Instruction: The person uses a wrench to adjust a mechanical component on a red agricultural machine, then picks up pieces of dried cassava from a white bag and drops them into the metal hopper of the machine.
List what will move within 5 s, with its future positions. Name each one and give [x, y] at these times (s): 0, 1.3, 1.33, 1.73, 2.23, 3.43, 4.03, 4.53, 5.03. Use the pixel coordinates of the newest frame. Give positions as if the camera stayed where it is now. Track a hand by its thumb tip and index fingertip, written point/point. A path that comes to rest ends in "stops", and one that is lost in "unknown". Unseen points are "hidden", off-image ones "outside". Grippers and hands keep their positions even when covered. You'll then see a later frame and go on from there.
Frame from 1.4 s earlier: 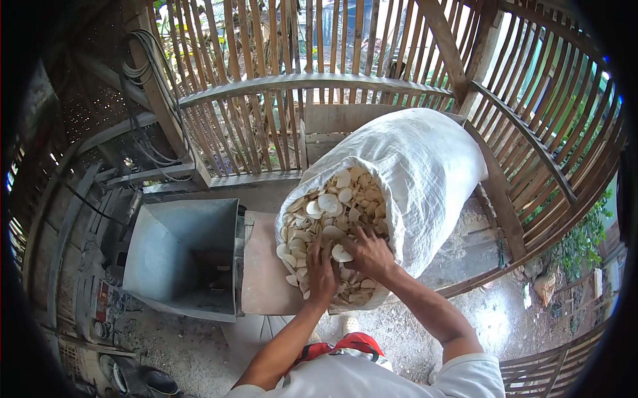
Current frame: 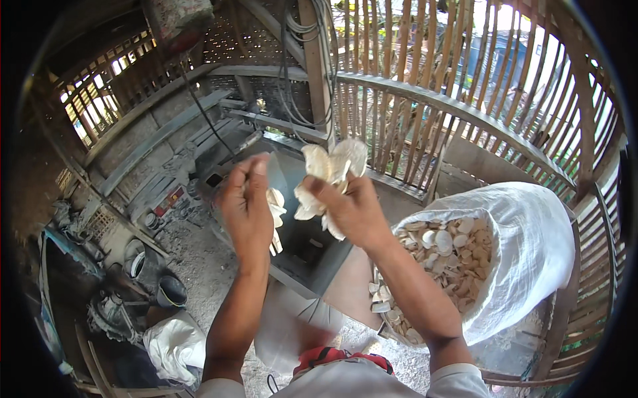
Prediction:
handful of dried cassava chips: hidden hidden hidden hidden hidden [469, 237] [315, 169] [303, 191] [305, 190]
left hand: [259, 166]/[262, 161] [271, 189]/[272, 183] [269, 189]/[270, 183] [380, 305]/[378, 286] [436, 243]/[420, 229] [454, 238]/[456, 222] [287, 155]/[284, 138] [283, 174]/[282, 169] [271, 176]/[273, 174]
right hand: [309, 181]/[310, 176] [316, 211]/[317, 191] [330, 213]/[333, 193] [434, 287]/[456, 265] [432, 231]/[451, 213] [456, 252]/[476, 233] [298, 178]/[316, 145] [294, 195]/[305, 171] [292, 190]/[309, 163]

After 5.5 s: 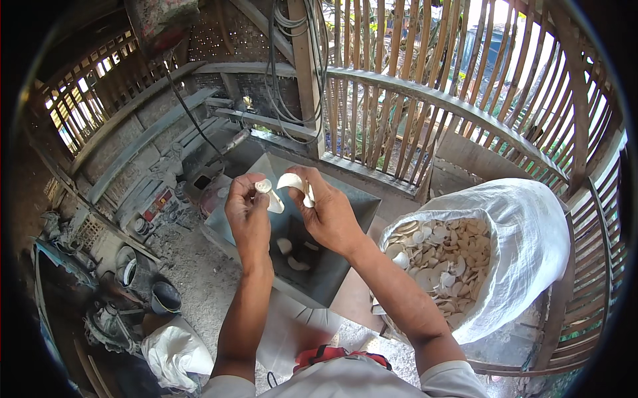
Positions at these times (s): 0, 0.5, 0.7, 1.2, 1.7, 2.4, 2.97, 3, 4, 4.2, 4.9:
handful of dried cassava chips: [287, 190] [287, 211] hidden hidden hidden hidden hidden hidden hidden hidden hidden
handful of dried cassava chips: hidden hidden hidden hidden hidden [418, 258] [455, 251] [457, 251] [299, 189] [297, 190] [290, 188]
left hand: [261, 192]/[260, 177] [262, 198]/[263, 185] [264, 197]/[267, 184] [385, 327]/[383, 309] [425, 300]/[410, 265] [421, 264]/[414, 253] [452, 249]/[455, 240] [455, 249]/[457, 240] [287, 164]/[285, 156] [283, 168]/[281, 160] [268, 180]/[265, 169]
right hand: [295, 195]/[294, 172] [293, 206]/[292, 192] [302, 204]/[301, 193] [434, 272]/[444, 246] [421, 287]/[431, 243] [419, 276]/[422, 246] [446, 263]/[458, 236] [448, 262]/[461, 234] [290, 199]/[301, 167] [285, 207]/[297, 175] [297, 200]/[298, 176]

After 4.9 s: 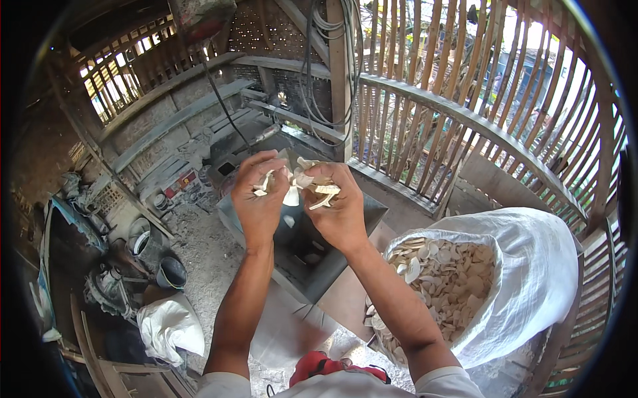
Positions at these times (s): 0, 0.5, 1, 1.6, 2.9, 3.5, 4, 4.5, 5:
handful of dried cassava chips: [301, 184] [301, 183] [306, 181] [301, 231] hidden hidden hidden hidden hidden
handful of dried cassava chips: hidden hidden hidden hidden hidden [420, 264] [427, 267] [425, 276] [470, 265]
left hand: [282, 173]/[280, 162] [291, 173]/[287, 165] [285, 172]/[284, 160] [284, 182]/[282, 168] [425, 291]/[412, 262] [436, 282]/[410, 252] [439, 284]/[412, 250] [437, 290]/[419, 256] [468, 283]/[474, 245]
right hand: [306, 196]/[310, 174] [312, 194]/[317, 173] [311, 194]/[318, 176] [299, 200]/[313, 182] [428, 237]/[431, 229] [421, 253]/[428, 237] [417, 262]/[431, 250] [422, 267]/[434, 261] [477, 252]/[468, 251]

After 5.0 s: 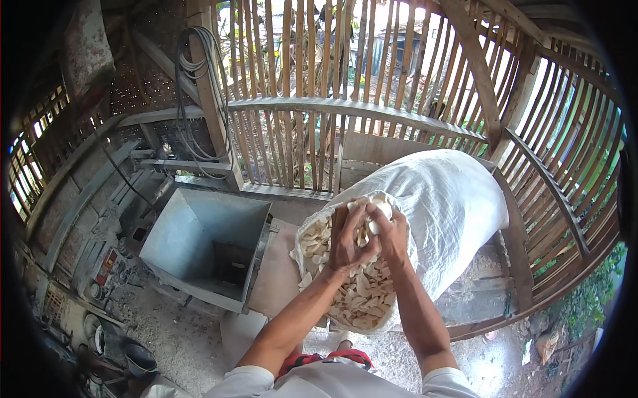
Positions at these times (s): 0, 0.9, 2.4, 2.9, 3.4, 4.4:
handful of dried cassava chips: [370, 219] [205, 211] [192, 226] [192, 227] [203, 234] hidden
left hand: [376, 233]/[363, 201] [208, 234]/[191, 202] [202, 230]/[187, 219] [203, 233]/[187, 222] [200, 236]/[189, 226] [195, 235]/[192, 229]
right hand: [369, 206]/[364, 209] [199, 204]/[204, 200] [267, 278]/[264, 276] [268, 263]/[270, 263] [235, 251]/[235, 244] [232, 221]/[230, 208]

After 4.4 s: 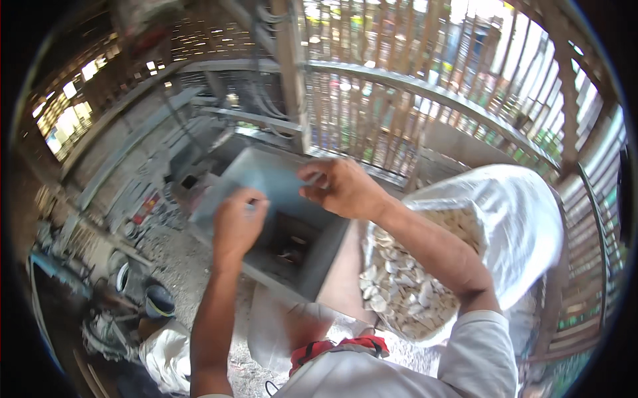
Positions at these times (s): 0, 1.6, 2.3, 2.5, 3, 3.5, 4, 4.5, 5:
handful of dried cassava chips: hidden [421, 250] [441, 246] [455, 228] [301, 176] [272, 189] [266, 192] [245, 199] [248, 203]
left hand: [263, 204]/[261, 197] [413, 241]/[410, 232] [442, 240]/[431, 228] [455, 227]/[441, 211] [289, 152]/[281, 155] [267, 196]/[253, 176] [264, 196]/[251, 180] [264, 199]/[251, 183] [264, 207]/[252, 190]
right hand: [314, 198]/[313, 182] [419, 264]/[431, 232] [444, 244]/[440, 237] [456, 228]/[455, 215] [302, 161]/[293, 160] [291, 194]/[287, 173] [290, 206]/[290, 195] [260, 301]/[251, 267] [263, 390]/[226, 368]

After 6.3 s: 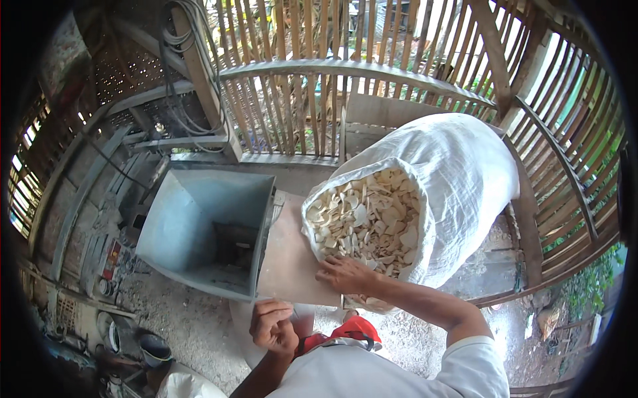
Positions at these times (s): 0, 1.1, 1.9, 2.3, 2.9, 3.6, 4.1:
handful of dried cassava chips: hidden [350, 221] [345, 223] [373, 196] [272, 156] [180, 196] [182, 191]
left hand: [286, 311]/[290, 310] [375, 227]/[330, 215] [369, 225]/[332, 213] [380, 201]/[362, 190] [301, 145]/[239, 130] [170, 193]/[164, 190] [180, 195]/[170, 190]
right hand: [332, 282]/[316, 273] [342, 212]/[350, 189] [344, 221]/[351, 203] [380, 186]/[375, 183] [292, 119]/[272, 130] [180, 186]/[189, 170] [184, 181]/[193, 164]

